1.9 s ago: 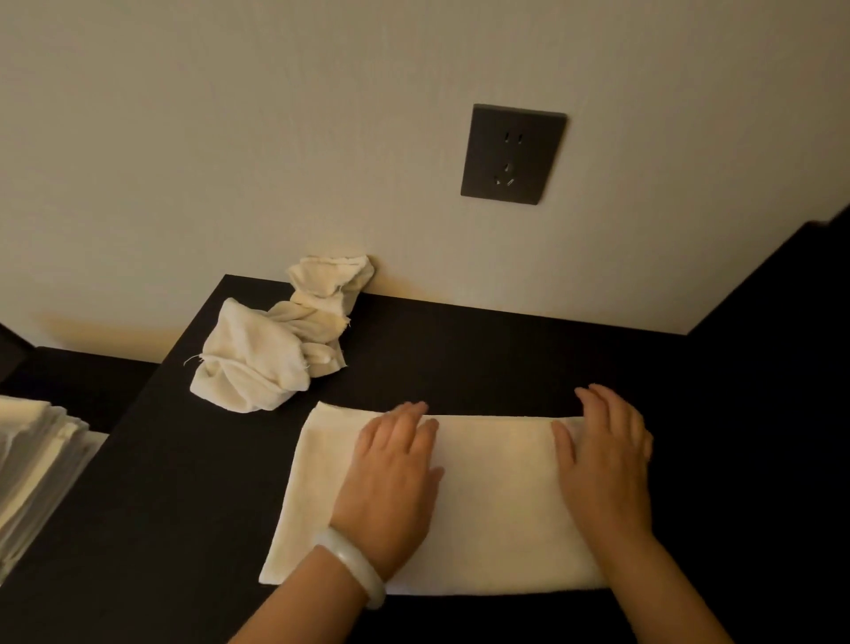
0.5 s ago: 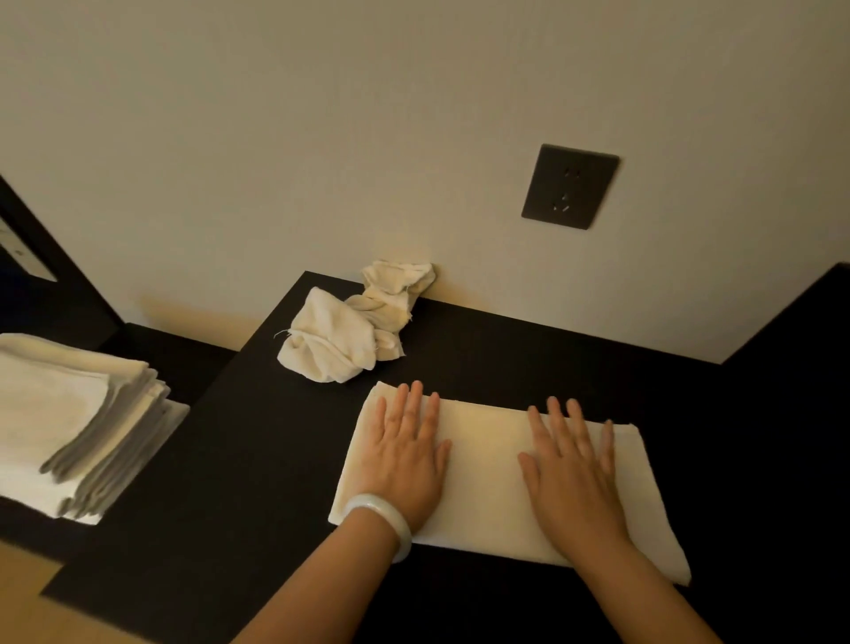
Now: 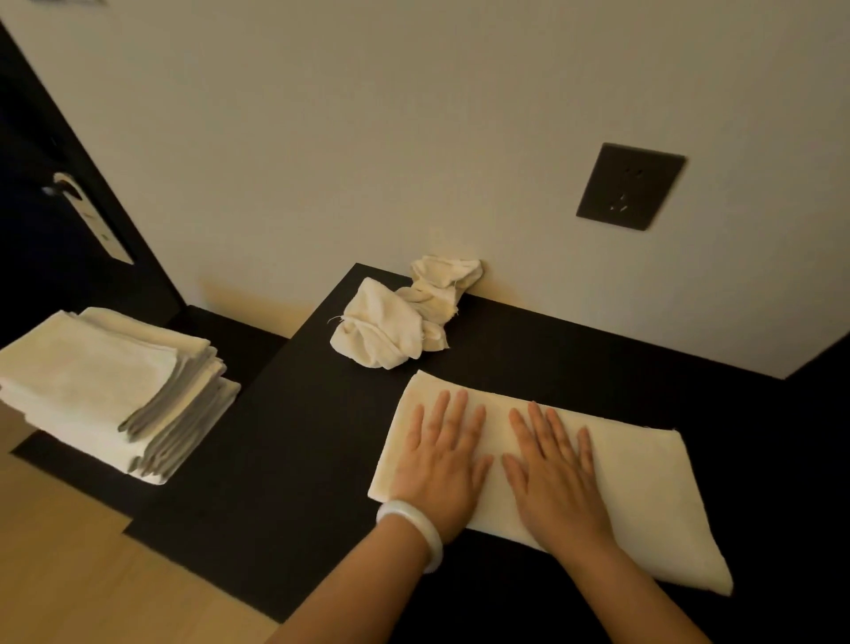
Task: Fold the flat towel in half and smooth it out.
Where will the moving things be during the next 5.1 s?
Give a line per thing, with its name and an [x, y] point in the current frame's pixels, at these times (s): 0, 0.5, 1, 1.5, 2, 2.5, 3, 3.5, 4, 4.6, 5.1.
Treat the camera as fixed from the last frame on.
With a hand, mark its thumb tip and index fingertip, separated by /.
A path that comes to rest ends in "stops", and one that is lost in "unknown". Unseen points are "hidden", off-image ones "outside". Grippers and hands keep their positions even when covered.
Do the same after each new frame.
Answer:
white towel: [534, 475] [538, 474] [541, 476] [532, 471] [392, 492] [19, 521] [25, 424] [53, 356] [84, 382] [86, 375] [106, 366]
left hand: [488, 451]/[476, 398] [496, 450]/[492, 401] [494, 447]/[488, 397] [408, 431]/[374, 414] [266, 458]/[281, 456] outside outside outside [13, 334]/[24, 339] [41, 371]/[63, 333] [55, 371]/[83, 361]
right hand: [508, 452]/[519, 405] [504, 453]/[516, 405] [627, 469]/[652, 429] [648, 494]/[693, 490] [478, 457]/[488, 444] [63, 466]/[111, 425] [69, 389]/[99, 369] [114, 361]/[154, 343] [145, 378]/[185, 374] [109, 391]/[143, 358] [101, 386]/[143, 368]

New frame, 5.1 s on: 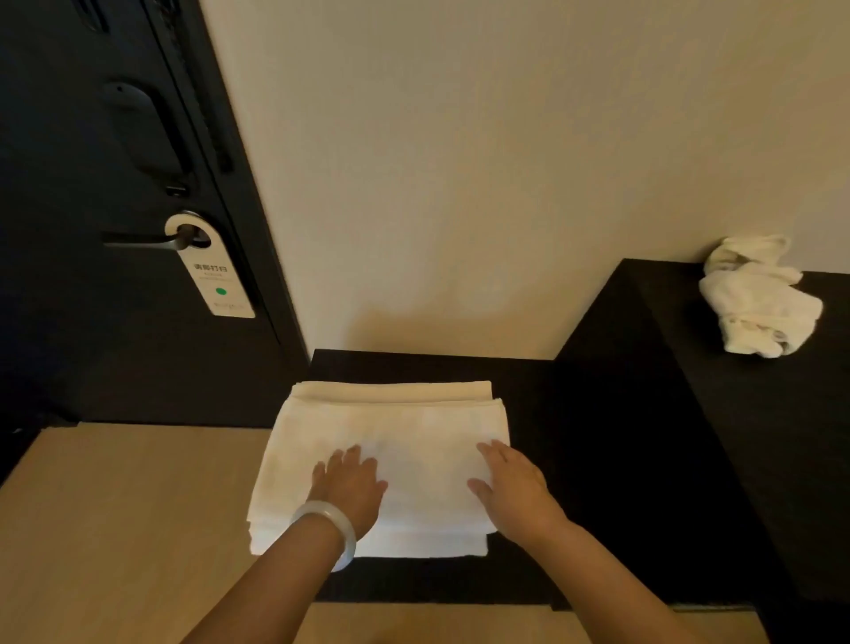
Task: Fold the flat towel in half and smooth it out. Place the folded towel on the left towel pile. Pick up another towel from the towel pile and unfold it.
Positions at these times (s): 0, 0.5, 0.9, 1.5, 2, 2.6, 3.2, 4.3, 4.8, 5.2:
white towel with frayed edges: [757, 299] [757, 299] [757, 299] [846, 318] outside outside outside outside outside outside
left hand: [381, 476]/[375, 452] [775, 483]/[751, 469] outside/[830, 378] outside outside outside [788, 346]/[769, 324] outside outside outside
right hand: [469, 471]/[481, 434] [819, 487]/[802, 463] outside outside outside outside outside outside outside outside

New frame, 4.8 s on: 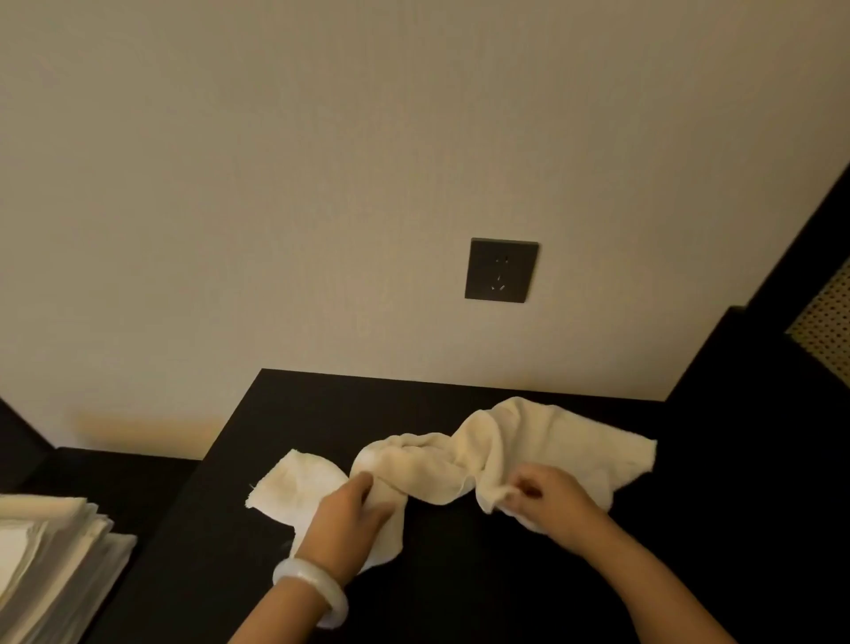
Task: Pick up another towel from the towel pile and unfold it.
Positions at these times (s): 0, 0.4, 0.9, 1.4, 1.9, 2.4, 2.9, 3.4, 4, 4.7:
white towel with frayed edges: [449, 471] [451, 472] [457, 471] [463, 512] [466, 540] [486, 551] [430, 539] [443, 538] [412, 418] [408, 330]
left hand: [435, 545]/[432, 539] [410, 489]/[399, 449] [409, 561]/[400, 549] [452, 507]/[448, 518] [418, 511]/[409, 435] [409, 468]/[413, 470] [299, 532]/[318, 488] [348, 520]/[355, 508] [298, 288]/[292, 282] [222, 198]/[225, 191]
right hand: [497, 495]/[507, 502] [547, 466]/[547, 455] [541, 543]/[547, 509] [458, 545]/[462, 545] [539, 586]/[545, 574] [607, 566]/[611, 573] [554, 549]/[554, 559] [560, 565]/[558, 573] [649, 306]/[644, 310] [650, 242]/[650, 223]

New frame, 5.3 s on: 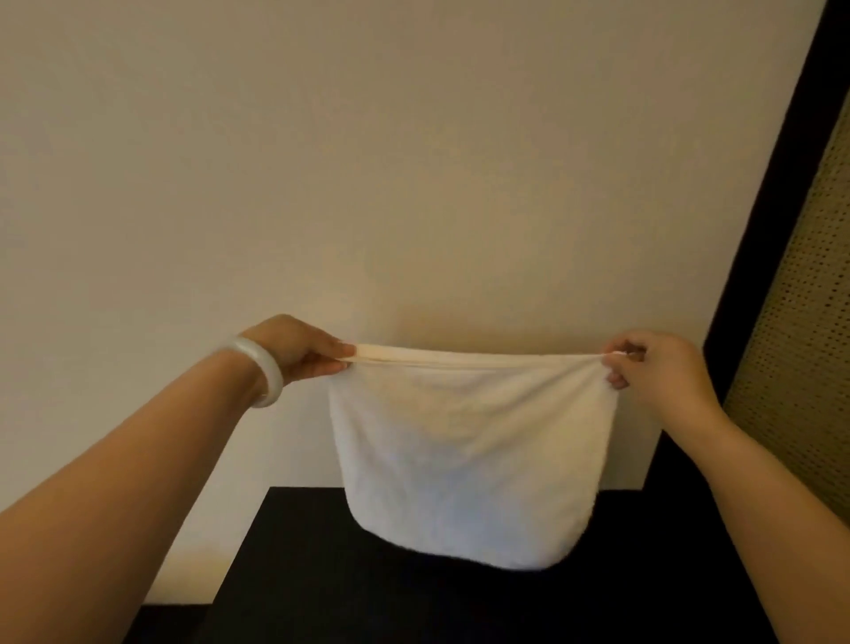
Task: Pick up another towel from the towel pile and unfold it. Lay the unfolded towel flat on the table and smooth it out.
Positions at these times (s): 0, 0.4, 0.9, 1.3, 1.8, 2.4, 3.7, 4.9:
white towel with frayed edges: [471, 454] [450, 521] [450, 629] [449, 633] outside [450, 640] [445, 585] outside
left hand: [352, 356]/[351, 353] [327, 540]/[332, 538] outside outside outside/[396, 632] [421, 588]/[414, 542] [408, 536]/[402, 500] outside/[352, 638]
right hand: [608, 360]/[604, 360] [580, 554]/[584, 558] outside outside outside/[481, 624] [417, 598]/[421, 548] [477, 531]/[480, 497] outside/[567, 641]

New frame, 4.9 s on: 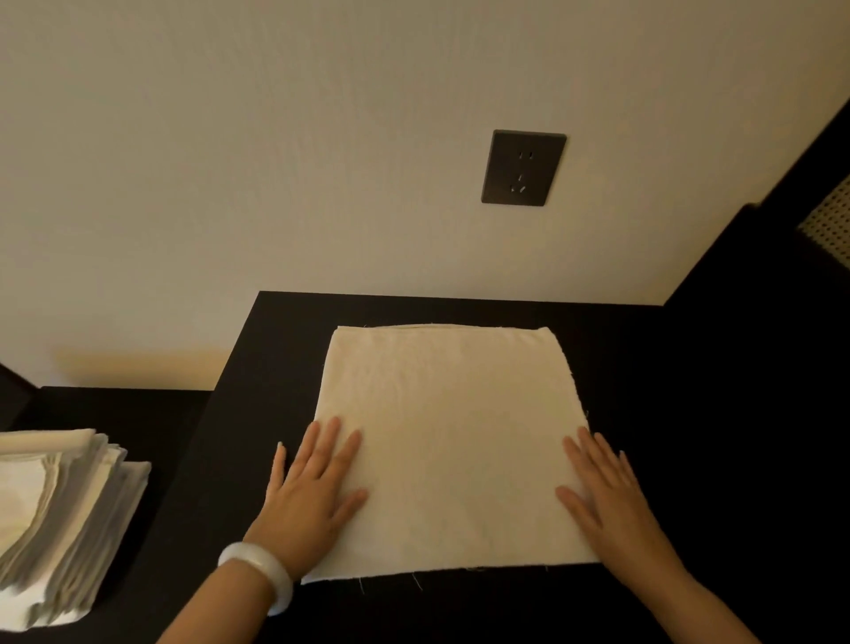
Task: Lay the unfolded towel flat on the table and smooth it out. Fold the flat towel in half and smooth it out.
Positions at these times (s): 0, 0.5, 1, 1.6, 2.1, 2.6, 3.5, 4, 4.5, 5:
white towel with frayed edges: [448, 445] [448, 429] [452, 433] [453, 421] [449, 414] [450, 412] [457, 417] [461, 414] [454, 419] [443, 420]
left hand: [366, 487]/[354, 424] [337, 527]/[351, 509] [342, 401]/[336, 403] [340, 355]/[342, 366] [339, 348]/[335, 357] [438, 377]/[426, 352] [459, 397]/[456, 355] [457, 393]/[445, 398] [452, 412]/[437, 407] [486, 408]/[493, 365]
right hand: [557, 484]/[567, 431] [567, 524]/[567, 514] [551, 396]/[555, 402] [565, 367]/[564, 383] [563, 361]/[569, 372] [467, 383]/[474, 344] [502, 390]/[520, 351] [509, 380]/[531, 342] [521, 382]/[550, 343] [593, 453]/[598, 454]

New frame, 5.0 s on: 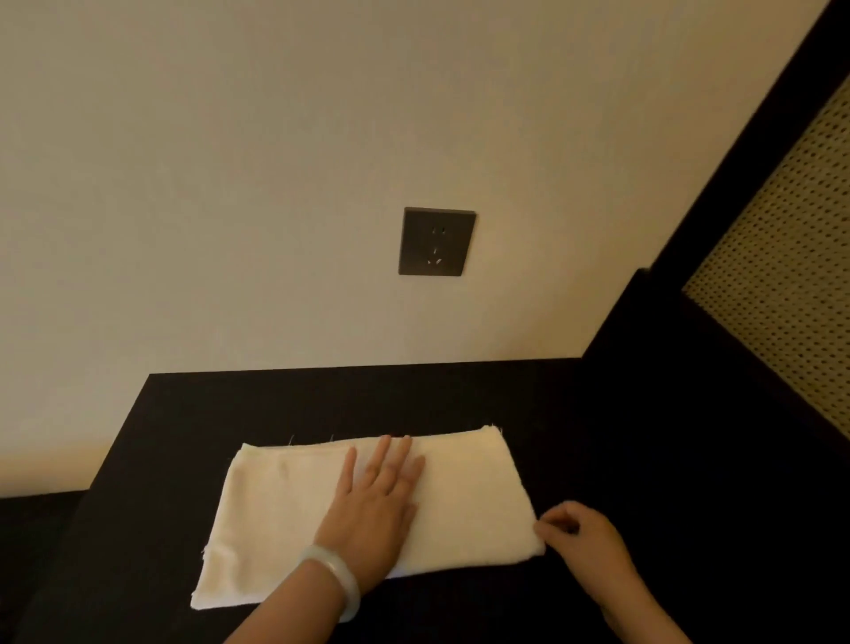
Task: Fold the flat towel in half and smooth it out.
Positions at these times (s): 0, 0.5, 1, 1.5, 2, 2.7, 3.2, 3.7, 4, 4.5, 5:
white towel with frayed edges: [372, 515] [370, 518] [373, 514] [375, 509] [378, 516] [380, 515] [374, 517] [376, 516] [382, 515] [389, 508] [370, 532]
left hand: [417, 497]/[423, 445] [465, 538]/[471, 478] [430, 506]/[441, 454] [335, 498]/[329, 472] [283, 499]/[267, 446] [230, 555]/[216, 552] [230, 549]/[215, 574] [217, 568]/[202, 568] [291, 516]/[282, 454] [293, 507]/[274, 449] [223, 525]/[206, 544]
right hand: [532, 531]/[537, 533] [537, 549]/[539, 556] [464, 483]/[471, 439] [403, 473]/[408, 426] [322, 493]/[319, 443] [236, 516]/[223, 469] [222, 534]/[213, 473] [224, 532]/[215, 474] [292, 481]/[293, 430] [492, 474]/[503, 431] [463, 480]/[464, 463]

